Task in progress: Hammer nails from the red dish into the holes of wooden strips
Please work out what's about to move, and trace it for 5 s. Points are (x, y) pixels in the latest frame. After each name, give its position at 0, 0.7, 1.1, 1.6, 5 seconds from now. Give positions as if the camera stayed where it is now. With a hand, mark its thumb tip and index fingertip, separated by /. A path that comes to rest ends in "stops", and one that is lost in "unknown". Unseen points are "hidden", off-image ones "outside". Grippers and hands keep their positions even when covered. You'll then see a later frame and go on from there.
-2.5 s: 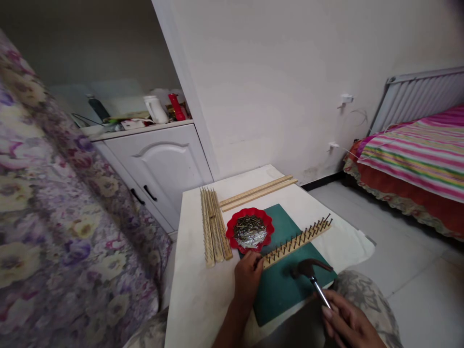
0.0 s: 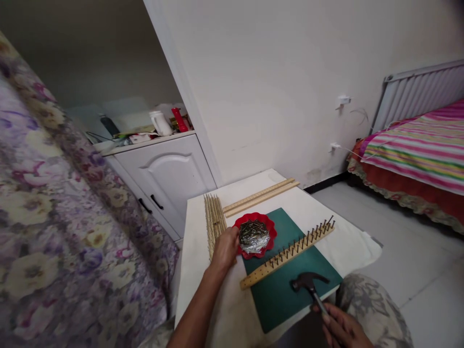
left hand: (236, 238)/(240, 239) (260, 268)/(264, 272) (265, 269)/(269, 266) (266, 269)/(269, 273) (251, 274)/(257, 275)
right hand: (321, 312)/(313, 317) (321, 311)/(315, 313) (320, 311)/(315, 315) (314, 307)/(307, 303) unknown

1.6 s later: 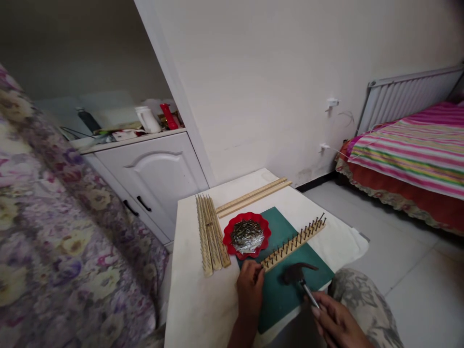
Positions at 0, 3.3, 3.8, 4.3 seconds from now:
claw hammer: (304, 284) hidden hidden (278, 272)
left hand: (261, 269)/(264, 273) (246, 275)/(252, 275) (253, 269)/(256, 267) (253, 270)/(256, 272)

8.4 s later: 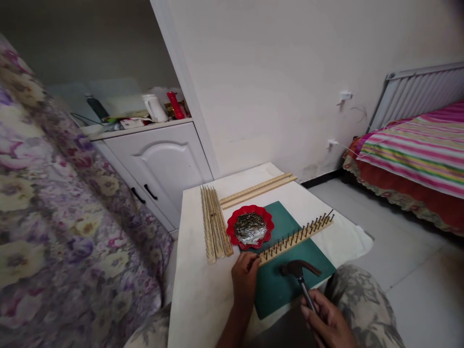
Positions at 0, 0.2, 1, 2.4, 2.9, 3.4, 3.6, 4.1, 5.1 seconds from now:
claw hammer: (302, 280) (302, 279) (269, 264) hidden hidden hidden (288, 286) (288, 285) (266, 261)
left hand: (258, 259)/(261, 261) (258, 259)/(261, 261) (259, 261)/(262, 266) (236, 218)/(238, 222) (233, 220)/(235, 222) (241, 260)/(248, 259) (245, 266)/(251, 266) (246, 265)/(251, 268) (253, 261)/(256, 266)
right hand: (302, 305)/(305, 309) (301, 304)/(304, 309) (277, 284)/(270, 275) unknown

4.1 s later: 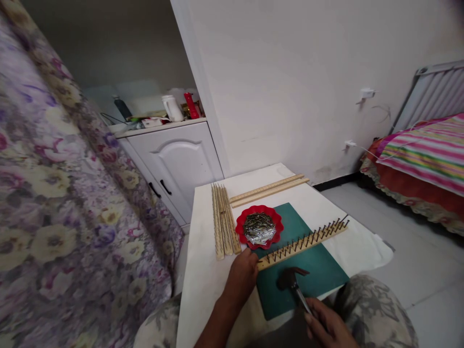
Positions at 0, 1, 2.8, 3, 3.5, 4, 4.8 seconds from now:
claw hammer: (296, 287) (274, 261) hidden hidden (287, 291) stops
left hand: (254, 264)/(259, 267) (261, 260)/(263, 265) (244, 222)/(247, 225) (243, 222)/(246, 224) (251, 270)/(255, 272) (254, 272)/(259, 276) (255, 269)/(259, 275)
right hand: (304, 312)/(295, 312) (280, 283)/(273, 275) unknown

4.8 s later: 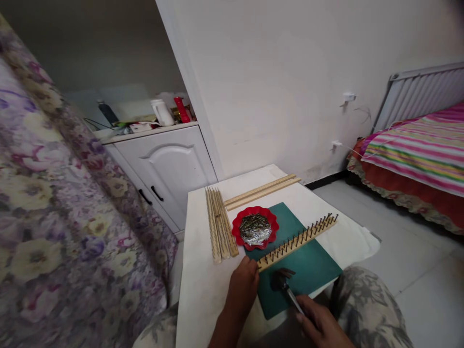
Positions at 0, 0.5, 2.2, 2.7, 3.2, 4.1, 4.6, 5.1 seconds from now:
left hand: (253, 270)/(258, 275) (260, 268)/(263, 273) (240, 234)/(242, 236) (239, 230)/(240, 232) (239, 262)/(243, 265) (250, 268)/(256, 269) (256, 265)/(257, 266) (258, 273)/(261, 277)

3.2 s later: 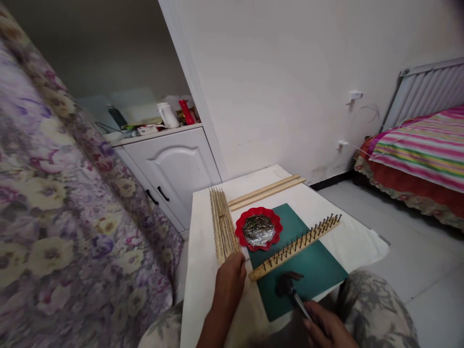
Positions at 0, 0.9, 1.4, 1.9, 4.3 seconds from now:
left hand: (242, 263)/(246, 266) (253, 269)/(259, 271) (259, 266)/(260, 267) (261, 275)/(264, 278) (247, 233)/(250, 236)

